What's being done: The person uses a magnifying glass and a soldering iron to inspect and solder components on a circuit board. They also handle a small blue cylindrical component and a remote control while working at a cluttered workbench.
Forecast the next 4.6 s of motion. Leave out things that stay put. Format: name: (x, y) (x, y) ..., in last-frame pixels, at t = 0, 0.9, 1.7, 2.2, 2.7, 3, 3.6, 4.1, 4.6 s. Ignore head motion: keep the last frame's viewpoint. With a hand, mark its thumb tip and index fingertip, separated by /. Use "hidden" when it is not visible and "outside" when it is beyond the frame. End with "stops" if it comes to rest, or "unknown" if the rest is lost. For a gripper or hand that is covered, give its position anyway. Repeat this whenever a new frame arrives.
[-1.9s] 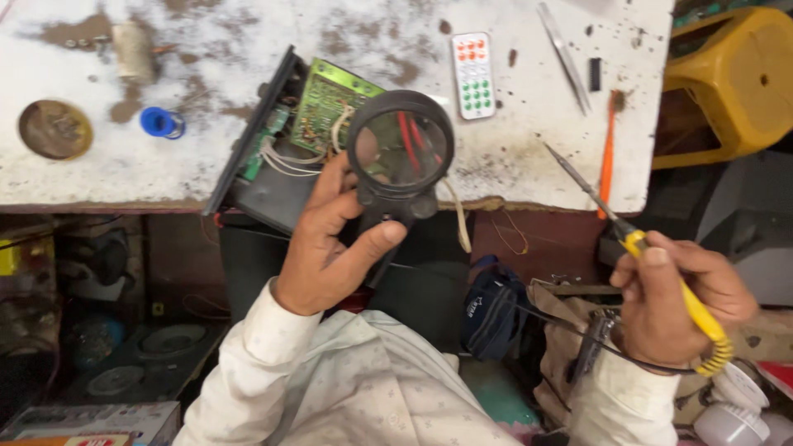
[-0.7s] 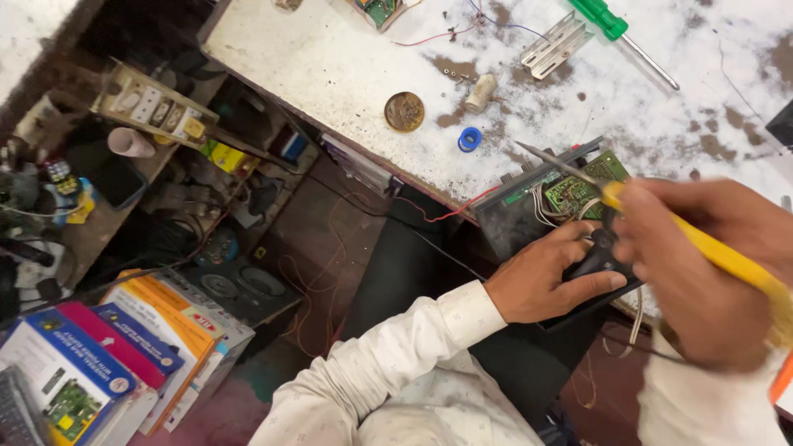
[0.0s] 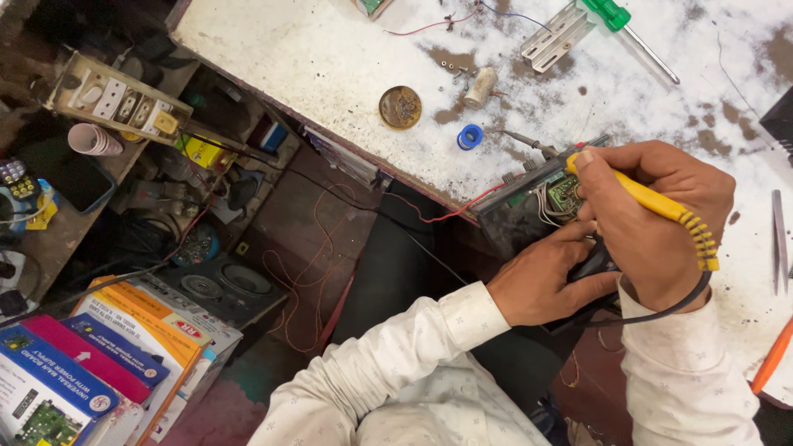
black magnifying glass: (597, 260) (638, 240) (655, 257) stops
yellow soldering iron: (619, 183) (758, 232) outside (789, 313) (791, 311) stops
left hand: (614, 286)/(592, 269) (621, 291)/(600, 272) (628, 305)/(623, 276) (627, 306)/(598, 286) (627, 307)/(591, 288) stops
right hand: (586, 157)/(586, 160) (776, 213)/(752, 211) outside outside outside outside outside outside outside

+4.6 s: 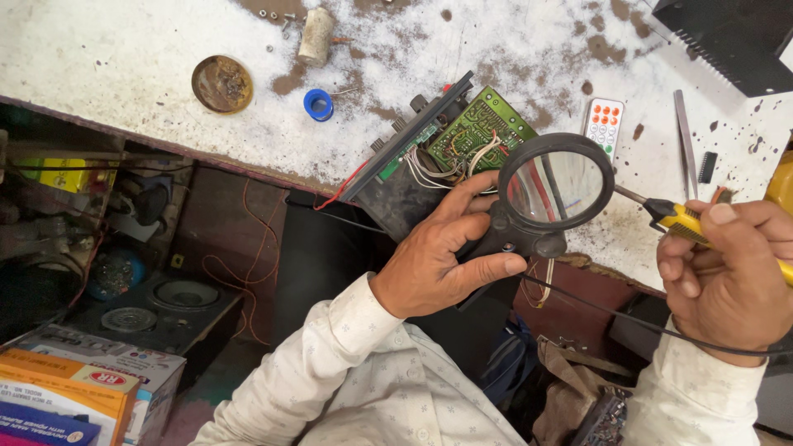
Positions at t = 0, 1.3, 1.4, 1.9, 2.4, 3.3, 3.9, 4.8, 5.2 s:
right hand: (723, 217)/(711, 244) (723, 218)/(714, 245) (721, 217)/(710, 244) (725, 220)/(709, 242) (722, 217)/(709, 239) (717, 218)/(705, 241) (717, 217)/(705, 241) (719, 222)/(699, 236) (714, 219)/(694, 240)

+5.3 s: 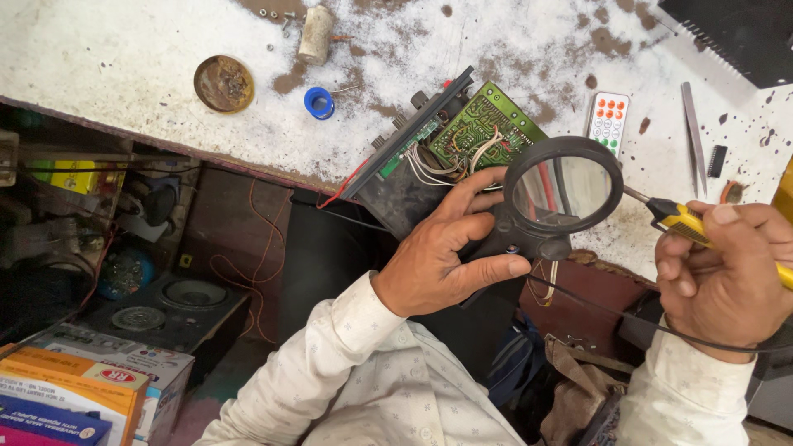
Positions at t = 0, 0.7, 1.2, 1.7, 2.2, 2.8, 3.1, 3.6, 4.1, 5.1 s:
yellow soldering iron: (690, 224) (711, 194) (706, 209) (697, 247) (696, 266) (655, 269) (650, 265) (652, 278) (644, 285) (676, 264)
left hand: (519, 274)/(487, 253) (519, 271)/(489, 252) (521, 268)/(509, 237) (524, 264)/(504, 239) (524, 266)/(504, 243) (524, 272)/(497, 250) (523, 273)/(495, 249) (522, 272)/(489, 252) unknown
right hand: (728, 213)/(705, 239) (741, 193)/(718, 187) (721, 213)/(709, 194) (678, 252)/(683, 237) (698, 264)/(706, 261) (671, 259)/(656, 270) (665, 256)/(651, 267) (666, 266)/(656, 270) (645, 272)/(650, 272) (648, 253)/(644, 234)

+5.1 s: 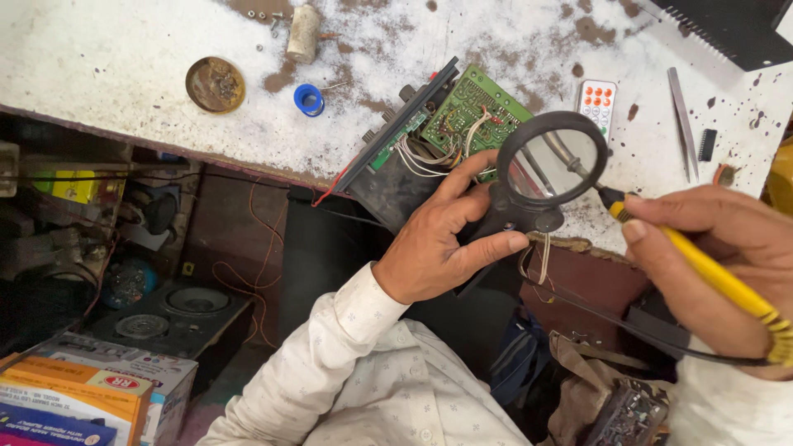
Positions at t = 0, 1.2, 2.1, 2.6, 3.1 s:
yellow soldering iron: (669, 239) (667, 246) (648, 244) stops
left hand: (519, 247)/(507, 212) (520, 244)/(516, 195) (521, 245)/(507, 207) stops
right hand: (640, 229)/(636, 210) (679, 235)/(672, 242) (659, 227)/(651, 237) stops

